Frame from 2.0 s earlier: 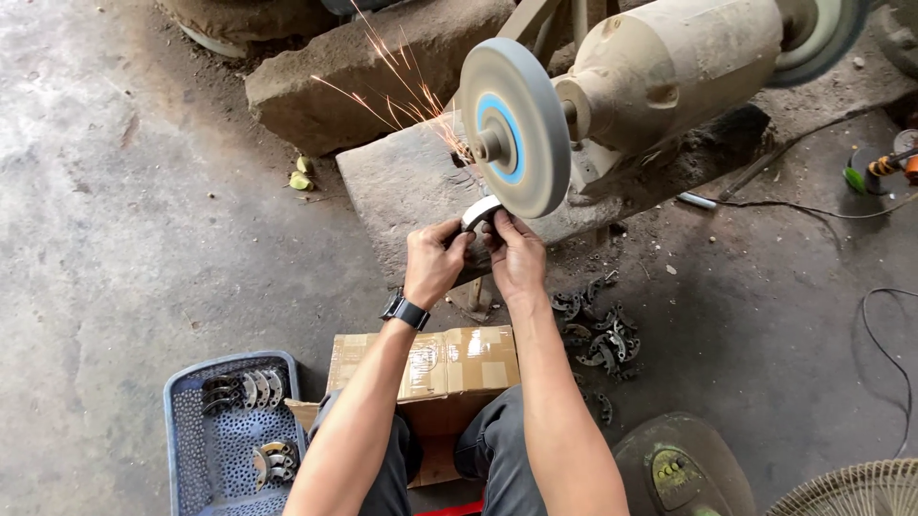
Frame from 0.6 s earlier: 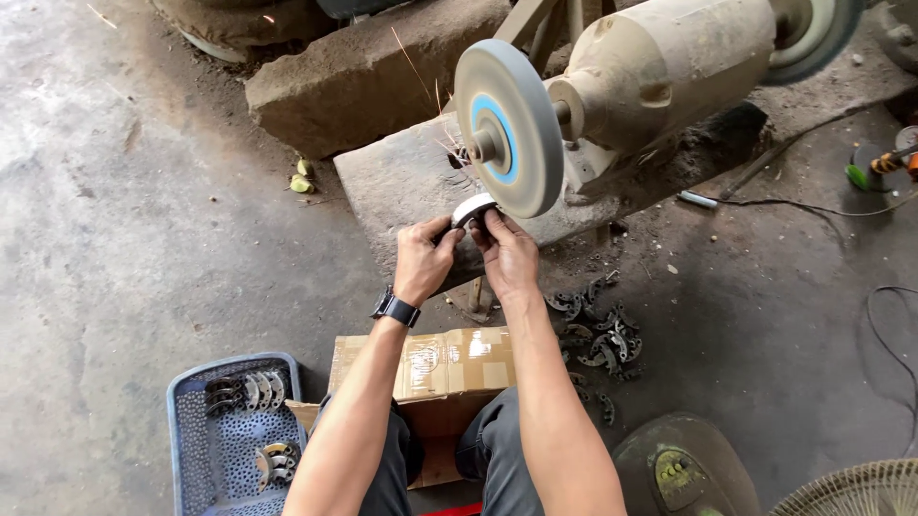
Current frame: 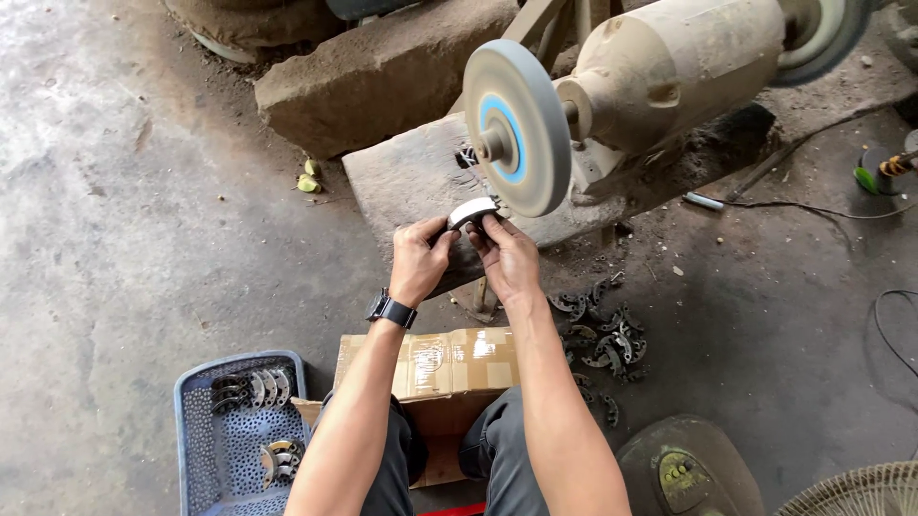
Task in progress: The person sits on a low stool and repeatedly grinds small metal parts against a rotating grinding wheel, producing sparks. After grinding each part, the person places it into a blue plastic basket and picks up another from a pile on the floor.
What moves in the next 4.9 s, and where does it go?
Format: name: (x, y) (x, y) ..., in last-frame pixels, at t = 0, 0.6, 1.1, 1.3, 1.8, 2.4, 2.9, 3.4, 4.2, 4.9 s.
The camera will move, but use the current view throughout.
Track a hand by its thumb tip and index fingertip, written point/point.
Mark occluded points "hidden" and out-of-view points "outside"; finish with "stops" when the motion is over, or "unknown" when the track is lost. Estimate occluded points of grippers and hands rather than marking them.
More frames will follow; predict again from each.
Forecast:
curved metal brake shoe: (472, 212) (479, 211) (483, 211) (480, 214) (503, 223) (499, 223) (501, 214) (504, 226) (517, 218) (512, 220)
left hand: (453, 233)/(449, 224) (464, 230)/(461, 217) (465, 234)/(462, 220) (458, 232)/(454, 217) (498, 239)/(496, 234) (493, 239)/(488, 228) (484, 238)/(481, 237) (502, 230)/(496, 229) (517, 228)/(507, 231) (512, 231)/(503, 228)
right hand: (491, 217)/(484, 211) (502, 217)/(497, 211) (503, 217)/(499, 210) (499, 221)/(495, 212) (533, 216)/(528, 206) (525, 219)/(520, 212) (525, 215)/(519, 205) (535, 216)/(528, 205) (553, 212)/(548, 200) (553, 213)/(544, 202)

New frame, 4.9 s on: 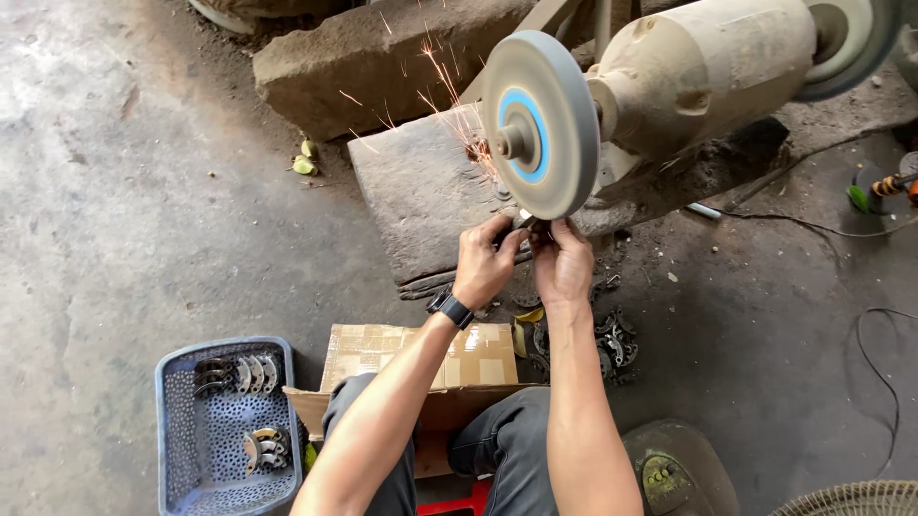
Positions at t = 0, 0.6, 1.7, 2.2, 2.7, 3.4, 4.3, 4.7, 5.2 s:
curved metal brake shoe: (522, 219) (512, 214) (530, 218) (502, 216) (507, 216) (494, 212) (496, 209) (496, 215) (500, 205)
left hand: (523, 230)/(513, 227) (502, 232)/(494, 222) (520, 237)/(513, 234) (493, 232)/(489, 217) (503, 226)/(497, 214) (472, 227)/(469, 209) (487, 224)/(484, 210) (475, 233)/(474, 215) (483, 227)/(482, 213)
right hand: (563, 214)/(554, 202) (543, 215)/(538, 203) (559, 216)/(554, 206) (527, 219)/(523, 209) (534, 219)/(531, 207) (513, 218)/(506, 209) (523, 212)/(519, 201) (511, 221)/(505, 211) (515, 209)/(509, 203)

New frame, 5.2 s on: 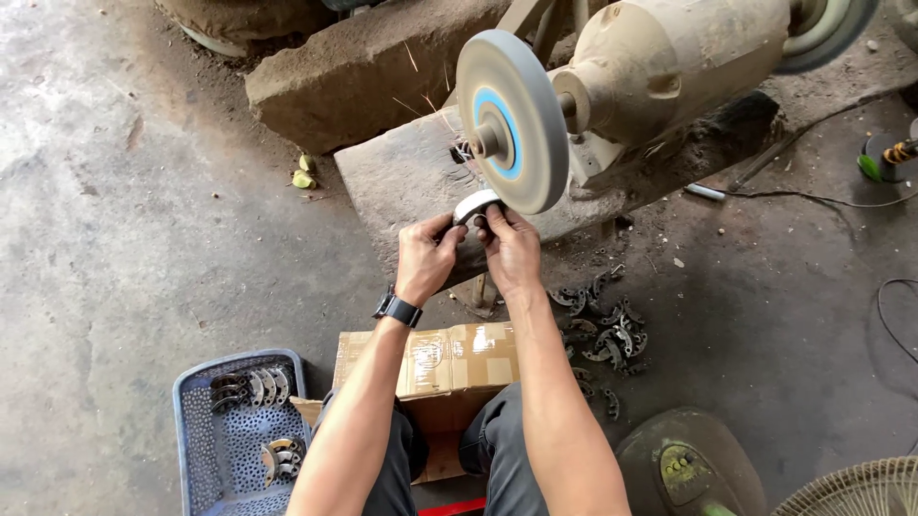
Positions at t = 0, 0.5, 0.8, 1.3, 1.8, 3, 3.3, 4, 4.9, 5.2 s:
curved metal brake shoe: (476, 205) (472, 208) (474, 207) (471, 213) (500, 227) (488, 225) (512, 220) (485, 218) (232, 426) (153, 478)
left hand: (460, 228)/(459, 214) (453, 228)/(451, 215) (461, 228)/(456, 213) (450, 227)/(445, 213) (488, 223)/(489, 223) (465, 239)/(463, 219) (482, 229)/(489, 214) (455, 236)/(459, 211) (305, 414)/(298, 382) (231, 456)/(216, 442)
right hand: (492, 207)/(487, 202) (491, 212)/(485, 203) (494, 210)/(488, 204) (492, 216)/(484, 207) (523, 230)/(514, 226) (508, 224)/(502, 213) (531, 221)/(524, 211) (506, 216)/(502, 206) (293, 346)/(287, 348) (204, 452)/(207, 439)

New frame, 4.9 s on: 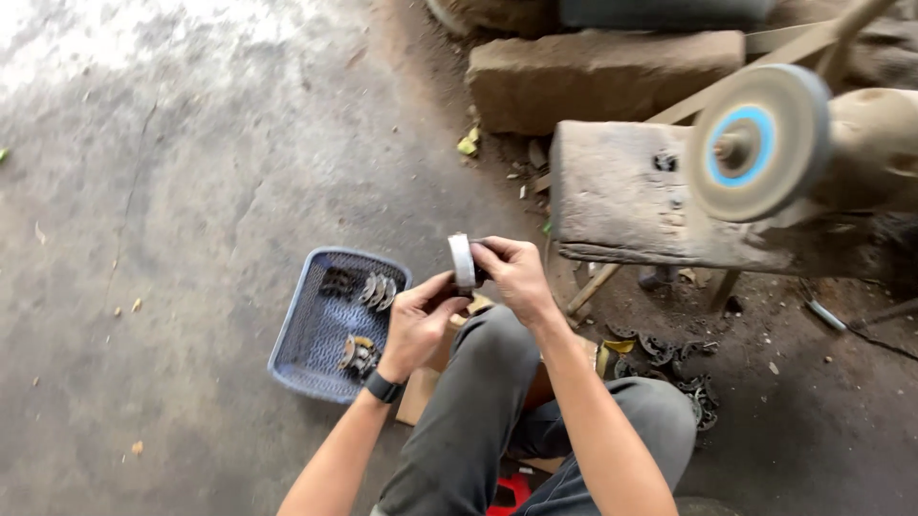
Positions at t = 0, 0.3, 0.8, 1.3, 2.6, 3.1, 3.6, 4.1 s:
curved metal brake shoe: (462, 262) (334, 289) (345, 319) (351, 327) hidden hidden (343, 350) (343, 350)
curved metal brake shoe: hidden hidden hidden hidden (657, 384) (666, 358) (662, 267) (642, 238)
left hand: (464, 301)/(468, 274) (352, 319)/(347, 302) (365, 353)/(369, 343) (355, 352)/(358, 341) (692, 346)/(697, 336) (668, 334)/(669, 326) (638, 273)/(636, 261) (632, 235)/(631, 229)
right hand: (475, 247)/(465, 248) (358, 297)/(360, 290) (357, 305)/(363, 300) (358, 304)/(366, 301) (641, 386)/(656, 390) (666, 357)/(675, 363) (670, 278)/(669, 270) (657, 252)/(653, 246)

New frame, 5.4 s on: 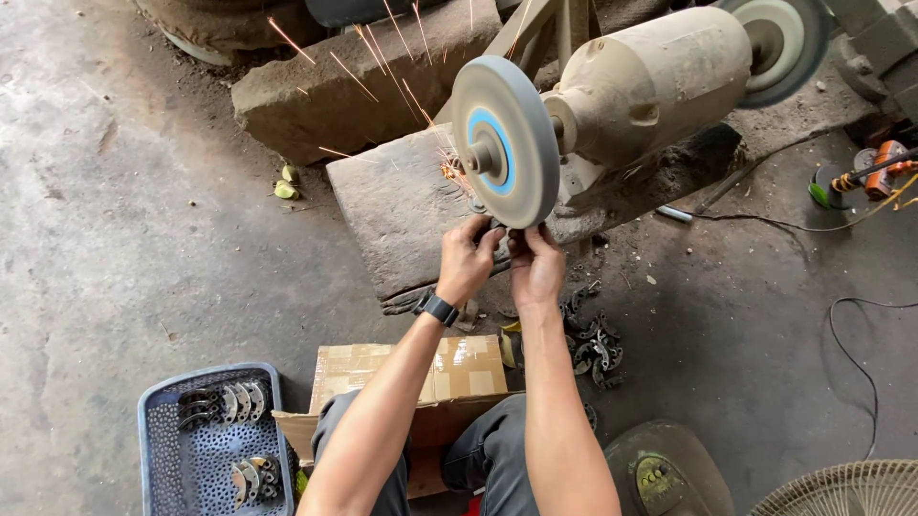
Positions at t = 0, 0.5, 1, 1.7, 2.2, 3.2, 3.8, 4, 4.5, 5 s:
curved metal brake shoe: (506, 229) (505, 233) (506, 231) (496, 228) (488, 221) (474, 226) (476, 222) (480, 222) (471, 222) (479, 224)
left hand: (499, 230)/(492, 222) (498, 232)/(493, 226) (502, 234)/(495, 229) (492, 238)/(486, 237) (470, 239)/(466, 230) (467, 238)/(462, 226) (464, 242)/(462, 231) (472, 236)/(468, 224) (463, 232)/(461, 219) (461, 239)/(457, 226)
right hand: (532, 223)/(525, 212) (530, 224)/(525, 213) (534, 224)/(529, 214) (527, 228)/(520, 217) (509, 221)/(502, 212) (500, 221)/(497, 213) (495, 219)/(488, 215) (502, 218)/(496, 210) (497, 221)/(492, 211) (497, 228)/(491, 220)

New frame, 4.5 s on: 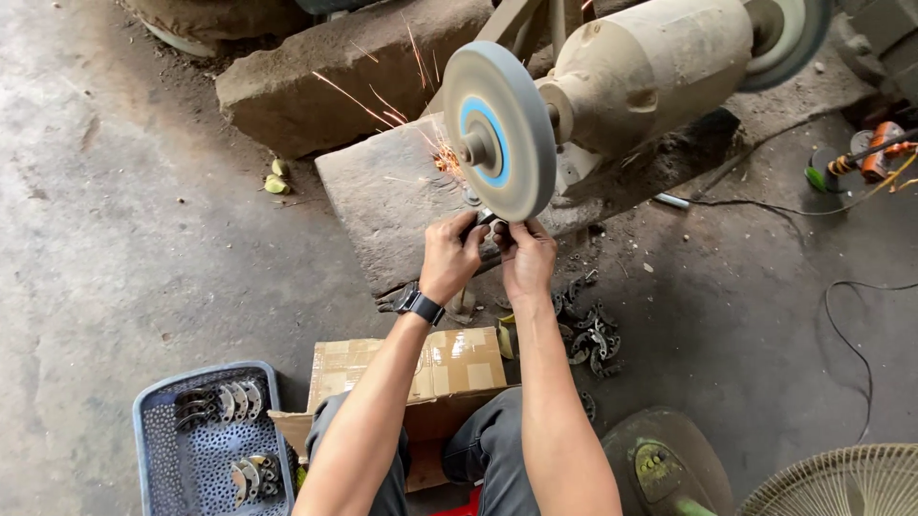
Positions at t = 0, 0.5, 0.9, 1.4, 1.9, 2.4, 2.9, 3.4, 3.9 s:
left hand: (479, 229)/(478, 215) (476, 236)/(473, 222) (487, 235)/(486, 229) (475, 230)/(476, 219) (468, 229)/(471, 214) (472, 234)/(471, 222) (469, 231)/(469, 215) (473, 231)/(470, 219) (453, 231)/(451, 216)
right hand: (514, 218)/(509, 207) (513, 225)/(508, 216) (520, 216)/(515, 211) (506, 213)/(504, 207) (510, 216)/(505, 207) (505, 218)/(502, 210) (508, 218)/(504, 210) (508, 219)/(504, 212) (497, 216)/(489, 210)

